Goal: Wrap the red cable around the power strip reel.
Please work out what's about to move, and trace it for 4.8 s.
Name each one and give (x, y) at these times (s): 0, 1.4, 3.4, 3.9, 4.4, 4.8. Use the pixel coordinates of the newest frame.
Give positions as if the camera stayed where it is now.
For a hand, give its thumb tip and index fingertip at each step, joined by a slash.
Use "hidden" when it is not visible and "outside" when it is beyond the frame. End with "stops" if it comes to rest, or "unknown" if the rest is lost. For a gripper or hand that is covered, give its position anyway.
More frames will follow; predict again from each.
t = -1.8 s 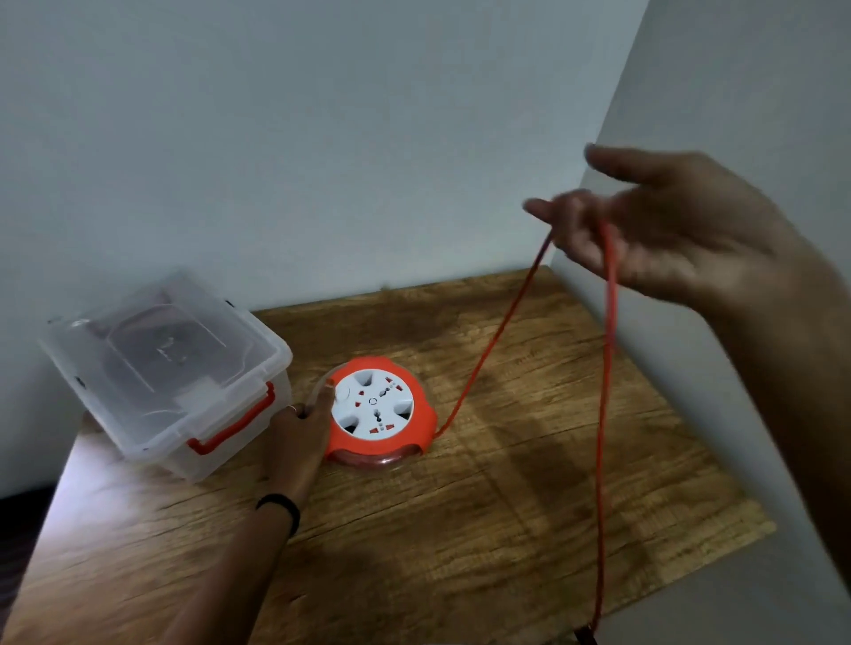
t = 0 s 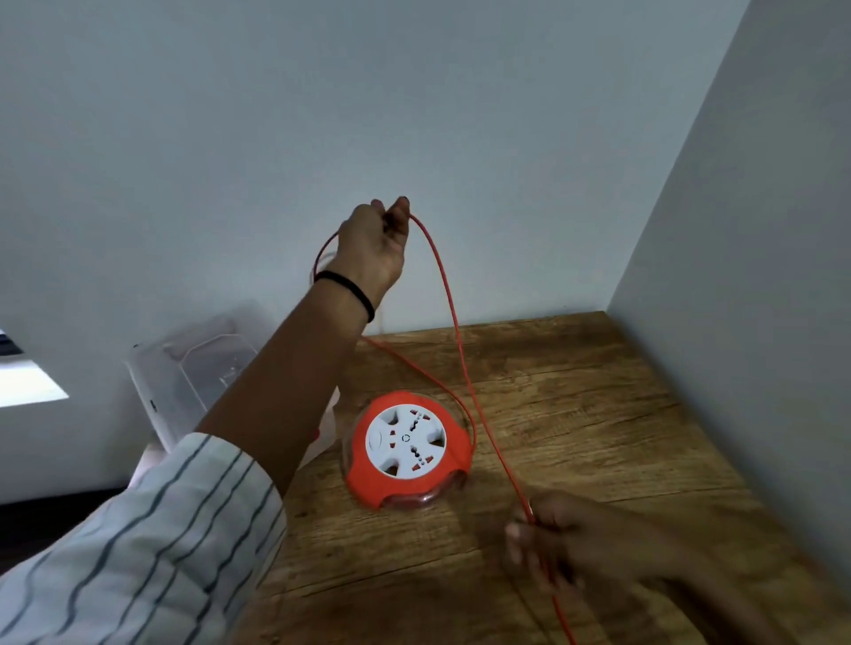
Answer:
red and white power strip reel: (406, 446) (406, 446) (404, 446) (394, 445) (411, 468) (414, 471)
red cable with plug: (449, 299) (465, 315) (482, 329) stops
left hand: (389, 221)/(392, 203) (460, 315)/(468, 318) (417, 517)/(358, 414) (425, 503)/(352, 417) (425, 545)/(367, 429) (423, 549)/(366, 432)
right hand: (506, 527)/(520, 561) (569, 354)/(560, 382) unknown

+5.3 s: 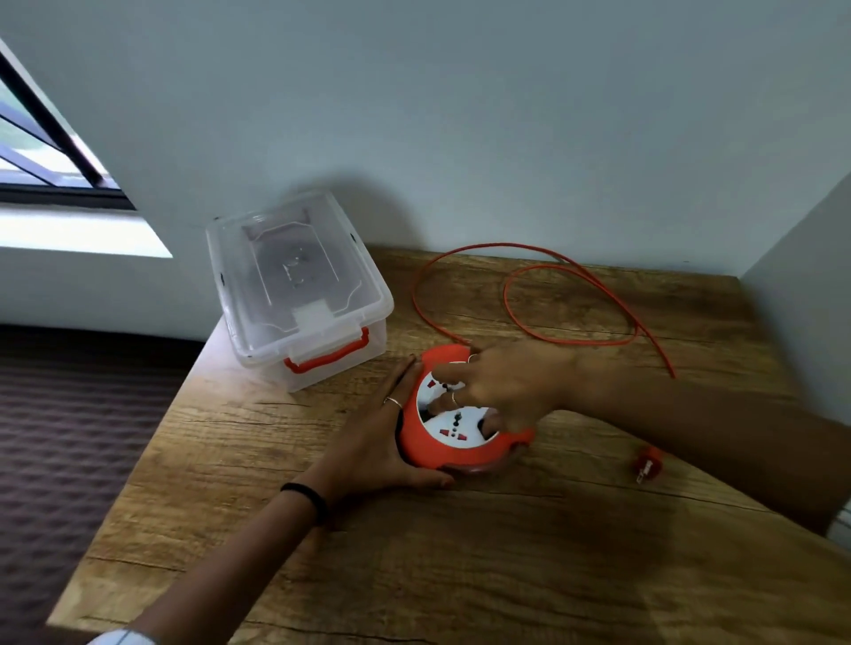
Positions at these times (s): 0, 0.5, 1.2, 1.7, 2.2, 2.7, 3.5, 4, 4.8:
red and white power strip reel: (461, 408) (468, 435) (466, 434) (465, 429) (468, 428) (467, 427) (465, 424) (465, 428) (469, 430)
left hand: (454, 479)/(422, 352) (468, 512)/(417, 379) (467, 510)/(417, 380) stops
right hand: (475, 429)/(419, 399) (428, 419)/(452, 411) (482, 438)/(428, 421) (473, 443)/(423, 409) (438, 410)/(456, 396) (482, 382)/(467, 372) (490, 418)/(454, 382) (434, 426)/(455, 383) (489, 420)/(426, 408)

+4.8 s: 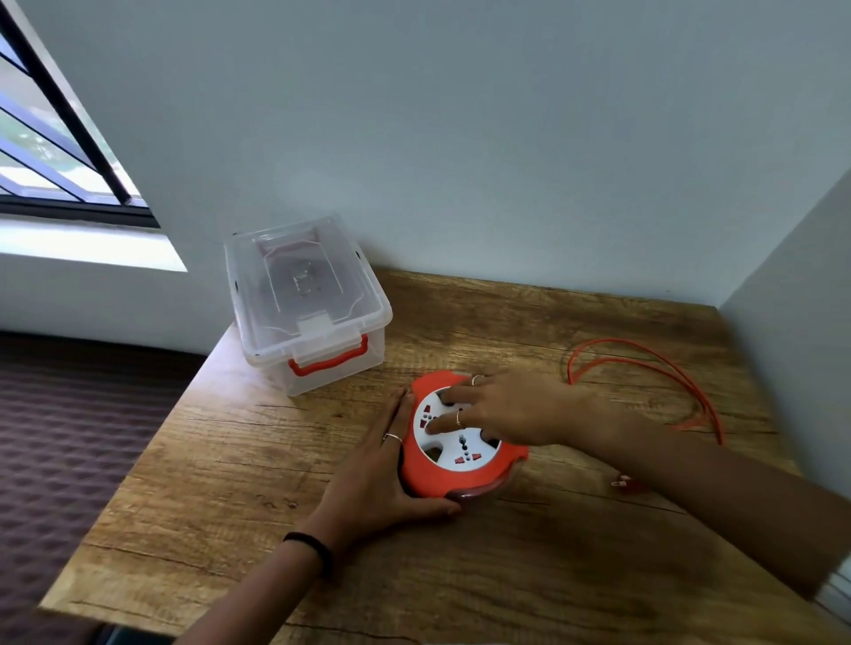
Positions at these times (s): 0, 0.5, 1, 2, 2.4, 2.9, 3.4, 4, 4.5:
right hand: (478, 427)/(419, 412) (473, 428)/(416, 433) (433, 439)/(445, 404) (473, 446)/(428, 419) (473, 443)/(428, 423) (444, 459)/(429, 405) (428, 406)/(463, 379) (469, 436)/(431, 413) (468, 460)/(434, 420)

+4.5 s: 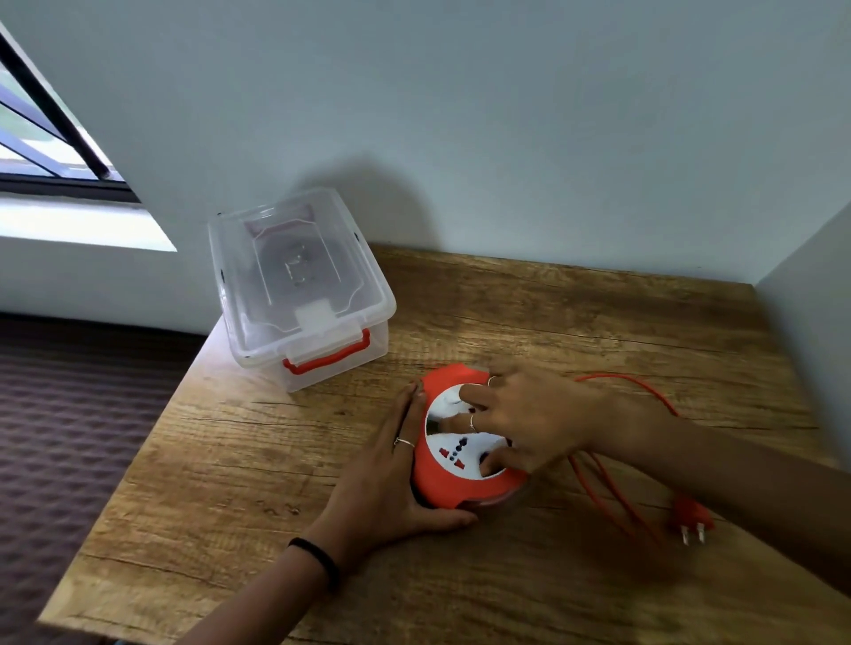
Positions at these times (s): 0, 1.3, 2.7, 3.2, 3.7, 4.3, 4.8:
red and white power strip reel: (468, 436) (483, 448) (515, 442) (513, 446) (523, 441) (522, 481) (526, 453)
left hand: (473, 522)/(420, 382) (497, 457)/(492, 392) (507, 445)/(565, 404) (498, 440)/(578, 441) (503, 446)/(577, 455) (485, 477)/(566, 505) (562, 473)/(568, 414)
right hand: (480, 464)/(442, 419) (532, 479)/(522, 496) (616, 411)/(567, 428) (595, 395)/(558, 437) (605, 395)/(558, 397) (572, 418)/(538, 436) (585, 410)/(552, 404)

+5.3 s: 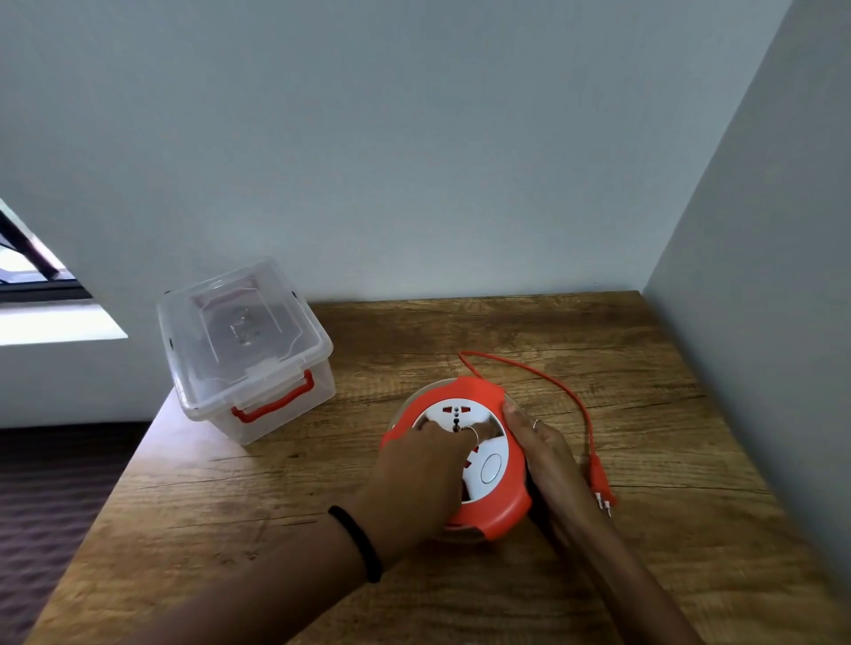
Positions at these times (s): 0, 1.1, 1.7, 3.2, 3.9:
red and white power strip reel: (459, 456) (464, 453) (480, 424) (482, 429) (481, 464)
left hand: (463, 468)/(492, 413) (424, 462)/(500, 475) (470, 445)/(488, 382) (492, 444)/(513, 377) (454, 481)/(530, 488)
right hand: (504, 405)/(479, 411) (495, 376)/(490, 427) (524, 383)/(500, 397) (533, 379)/(508, 397) (513, 384)/(502, 429)

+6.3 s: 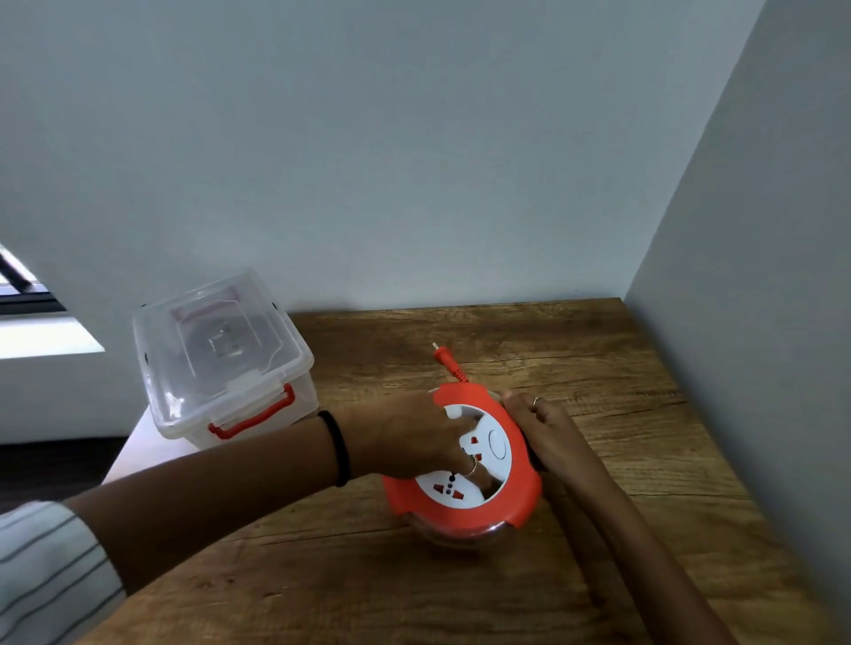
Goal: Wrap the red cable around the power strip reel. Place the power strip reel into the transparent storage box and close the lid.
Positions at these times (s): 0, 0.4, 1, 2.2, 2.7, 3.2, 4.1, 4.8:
red and white power strip reel: (461, 461) (443, 476) (442, 477) (430, 477) stops
transparent lidded storage box: (223, 359) (223, 359) (223, 359) (223, 359) (219, 364) (246, 413) (225, 432) (215, 429)
right hand: (502, 390)/(486, 420) (486, 411)/(486, 449) (489, 417)/(487, 414) (268, 352)/(266, 343) (280, 322)/(282, 316) (309, 417)/(308, 382) (221, 513)/(231, 473) (200, 513)/(205, 465)

